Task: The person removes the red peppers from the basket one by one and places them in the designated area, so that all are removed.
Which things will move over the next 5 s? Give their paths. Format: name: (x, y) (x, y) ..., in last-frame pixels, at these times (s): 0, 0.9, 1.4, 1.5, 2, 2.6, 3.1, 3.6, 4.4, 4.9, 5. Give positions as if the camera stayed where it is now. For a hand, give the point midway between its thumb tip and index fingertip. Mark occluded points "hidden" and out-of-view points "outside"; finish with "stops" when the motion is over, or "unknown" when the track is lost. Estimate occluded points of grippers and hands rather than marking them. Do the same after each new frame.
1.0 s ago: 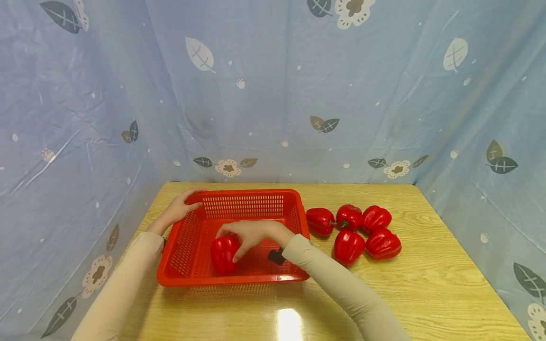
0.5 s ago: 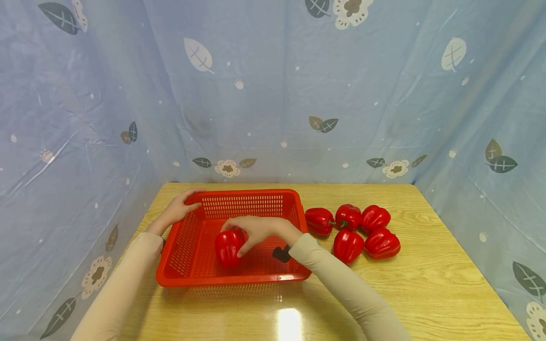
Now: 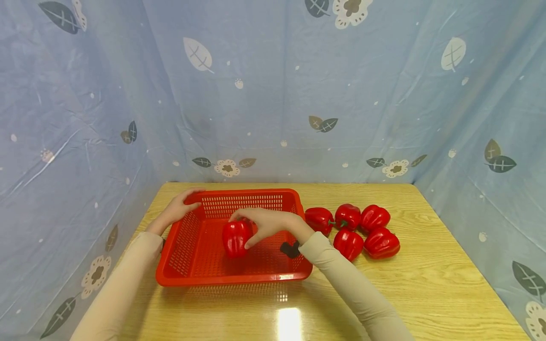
red bell pepper: (237, 238) (257, 227) (268, 223) (271, 221) (287, 216) (306, 215) (319, 219) (325, 227) (323, 238) (322, 242) (322, 243)
right hand: (238, 237) (258, 226) (272, 221) (275, 219) (291, 214) (311, 213) (325, 217) (332, 226) (327, 239) stops

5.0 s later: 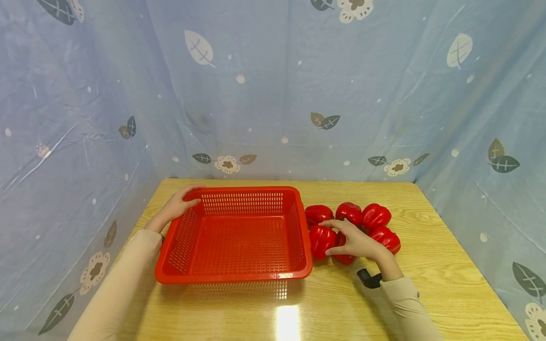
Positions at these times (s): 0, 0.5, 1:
right hand: (325, 241) (327, 240) (332, 229)

